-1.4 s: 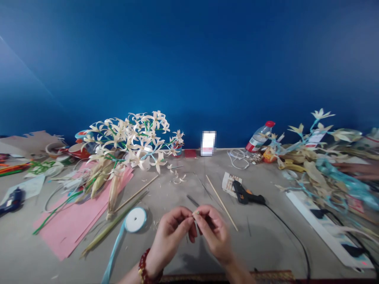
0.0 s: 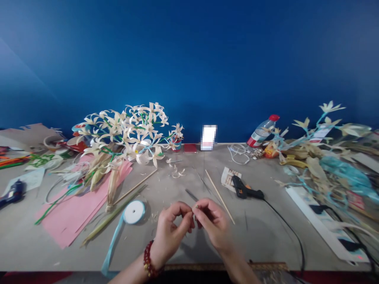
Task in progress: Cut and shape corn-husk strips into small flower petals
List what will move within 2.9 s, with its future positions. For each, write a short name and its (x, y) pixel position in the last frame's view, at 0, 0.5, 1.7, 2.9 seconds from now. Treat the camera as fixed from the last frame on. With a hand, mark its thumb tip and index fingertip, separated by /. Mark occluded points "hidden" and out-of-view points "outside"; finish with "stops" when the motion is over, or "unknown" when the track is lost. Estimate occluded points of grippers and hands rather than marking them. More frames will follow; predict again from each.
small corn-husk piece on thin wire: (193, 211) (194, 213) (193, 210) (192, 197)
black hot glue gun: (243, 189) (243, 189) (243, 189) (268, 175)
left hand: (192, 211)/(191, 220) (194, 210)/(193, 218) (191, 211)/(192, 217) (190, 199)/(190, 206)
right hand: (196, 208)/(195, 214) (196, 208)/(197, 215) (252, 197)/(243, 185) (256, 179)/(250, 183)

